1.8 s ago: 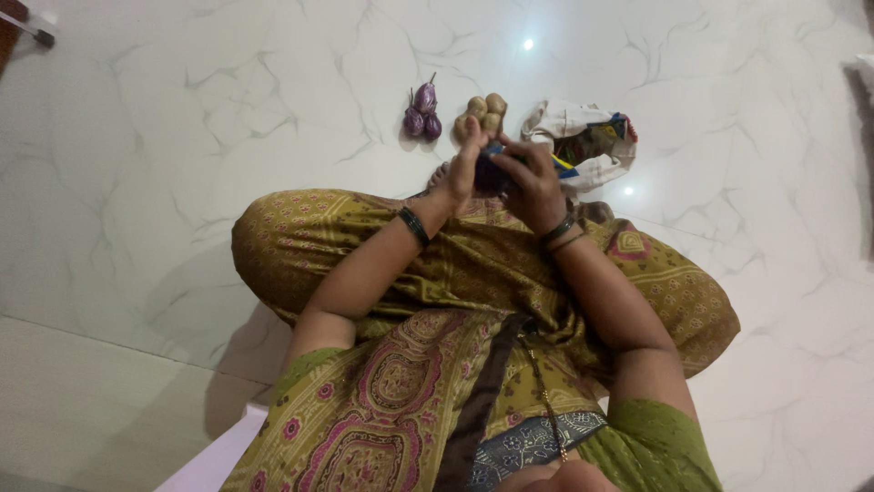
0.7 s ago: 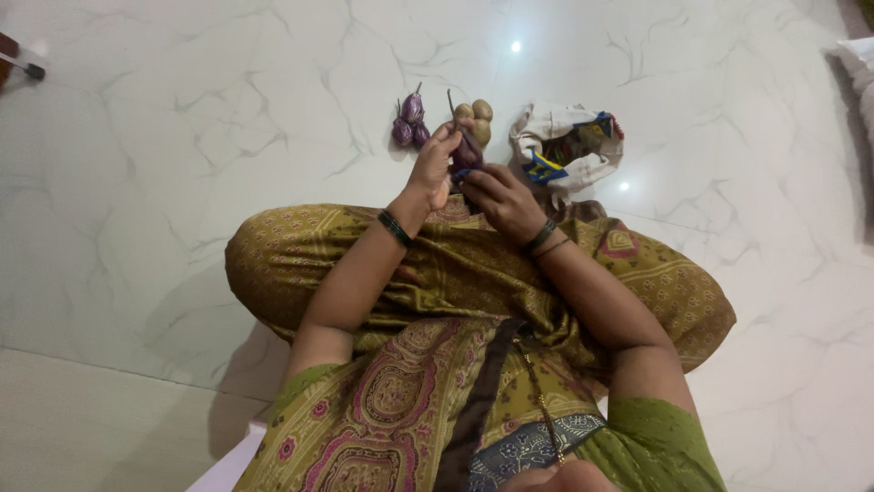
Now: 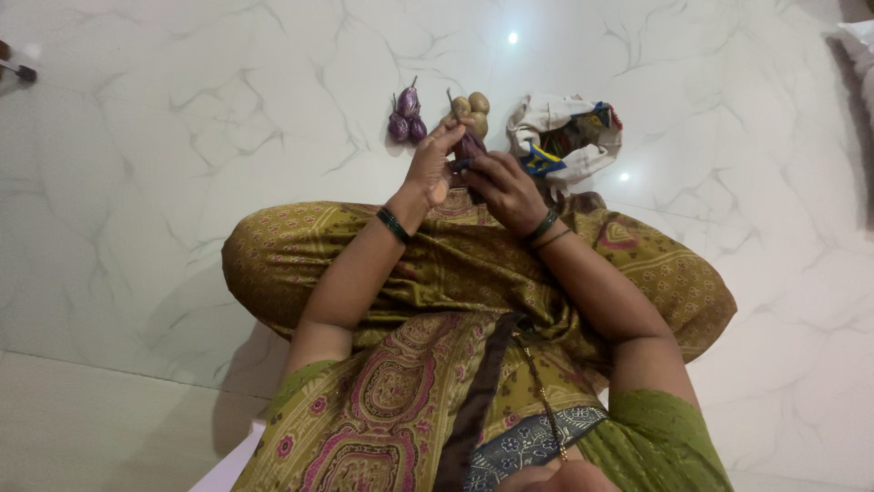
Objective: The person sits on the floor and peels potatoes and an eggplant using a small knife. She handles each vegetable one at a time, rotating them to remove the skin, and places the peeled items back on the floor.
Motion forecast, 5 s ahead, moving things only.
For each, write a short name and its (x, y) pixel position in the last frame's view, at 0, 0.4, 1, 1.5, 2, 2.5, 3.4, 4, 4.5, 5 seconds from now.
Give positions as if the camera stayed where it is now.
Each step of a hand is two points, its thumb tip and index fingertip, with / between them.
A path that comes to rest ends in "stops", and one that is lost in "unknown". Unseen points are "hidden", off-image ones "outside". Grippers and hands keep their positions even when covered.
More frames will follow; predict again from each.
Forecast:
small purple eggplant: (467, 146) (465, 154) (466, 162) (469, 172) (476, 173) (468, 151) (473, 177) (473, 174) (460, 151) (475, 178)
blue cloth: (468, 174) (474, 165) (475, 169) (481, 173) (489, 168) (479, 177) (491, 176) (492, 178) (465, 175) (499, 173)
left hand: (461, 130)/(470, 123) (471, 135)/(474, 135) (473, 138)/(467, 140) (476, 139)/(467, 145) (475, 139)/(472, 147) (459, 126)/(477, 131) (470, 136)/(494, 145) (475, 143)/(491, 146) (447, 127)/(464, 139) (468, 134)/(491, 149)
right hand: (478, 191)/(467, 173) (480, 177)/(471, 161) (484, 180)/(471, 164) (481, 178)/(470, 162) (479, 173)/(482, 160) (478, 178)/(473, 167) (479, 172)/(480, 159) (490, 168)/(482, 156) (478, 191)/(463, 172) (494, 167)/(483, 149)

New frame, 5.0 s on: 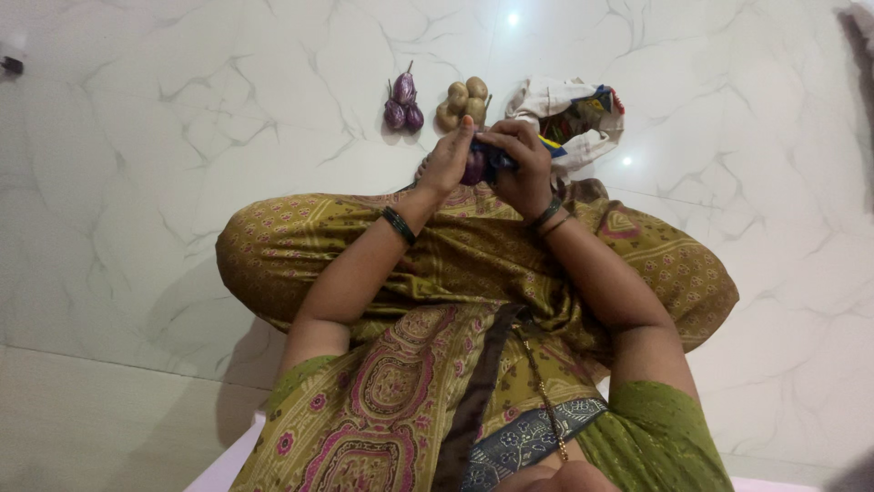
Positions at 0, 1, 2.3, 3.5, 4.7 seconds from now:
small purple eggplant: (474, 164) (461, 138) (467, 162) (464, 139) (370, 94)
blue cloth: (497, 159) (464, 174) (482, 166) (475, 158) (490, 160)
left hand: (466, 118)/(490, 134) (444, 109)/(473, 123) (453, 115)/(480, 141) (450, 118)/(468, 131) (385, 71)/(380, 85)
right hand: (492, 152)/(480, 133) (473, 180)/(461, 166) (478, 175)/(477, 148) (479, 165)/(471, 147) (485, 153)/(485, 145)

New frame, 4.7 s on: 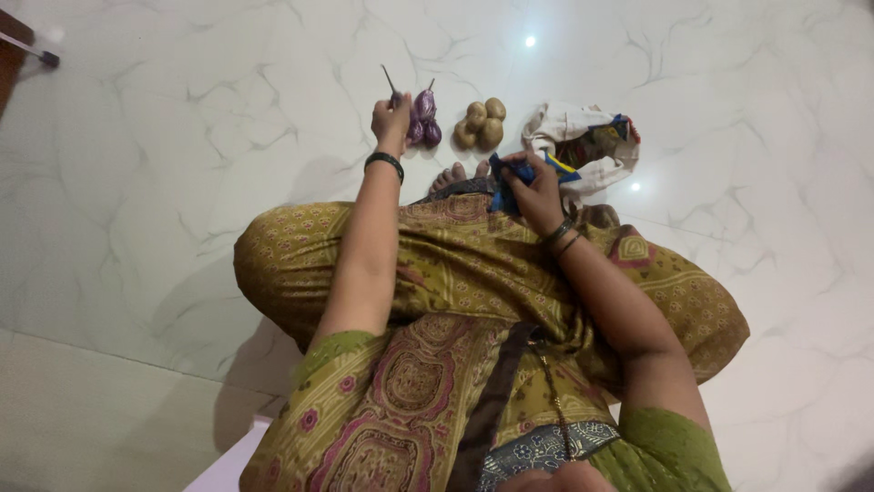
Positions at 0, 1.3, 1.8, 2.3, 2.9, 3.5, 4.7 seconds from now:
small purple eggplant: (396, 108) (417, 116) (432, 126) stops
blue cloth: (508, 179) (510, 176) hidden hidden hidden hidden (489, 136)
white printed cloth bag: (582, 148) (582, 148) (564, 158) (559, 159) (567, 167) (577, 167) (577, 167)
left hand: (411, 88)/(404, 101) (441, 112)/(400, 108) (527, 102)/(488, 49) (540, 141)/(521, 116) (503, 110)/(496, 99) (504, 132)/(516, 150) (461, 122)/(494, 134)
right hand: (504, 172)/(505, 164) (519, 176)/(507, 162) (541, 194)/(541, 174) (535, 179)/(531, 167) (544, 174)/(543, 149) (516, 158)/(515, 144) (487, 170)/(482, 144)

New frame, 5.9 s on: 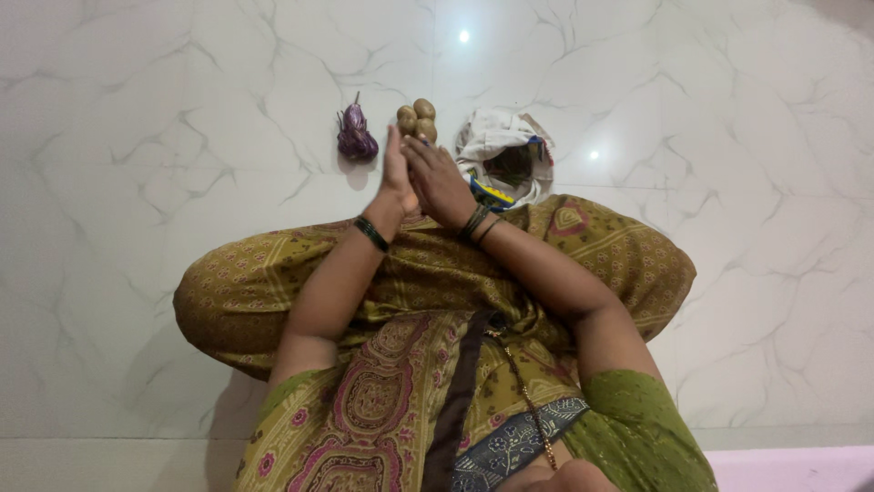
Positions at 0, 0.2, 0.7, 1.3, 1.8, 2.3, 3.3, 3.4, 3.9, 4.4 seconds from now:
blue cloth: hidden hidden (428, 149) (435, 141) (439, 168) (448, 165) (466, 139) (465, 140) (458, 141) (460, 128)
brown potato: hidden hidden hidden hidden (432, 165) (441, 168) (436, 150) (434, 150) (426, 148) (422, 145)
left hand: (389, 126)/(428, 131) (399, 129)/(422, 135) (387, 128)/(427, 127) (391, 123)/(441, 130) (414, 124)/(452, 141) (425, 134)/(436, 134) (454, 143)/(452, 146) (453, 144)/(451, 142) (453, 154)/(444, 132) (450, 150)/(441, 132)
right hand: (412, 173)/(407, 147) (419, 162)/(413, 144) (415, 176)/(409, 150) (419, 167)/(414, 145) (444, 143)/(434, 142) (446, 135)/(432, 142) (476, 116)/(455, 107) (469, 129)/(453, 102) (471, 140)/(470, 96) (482, 118)/(481, 101)

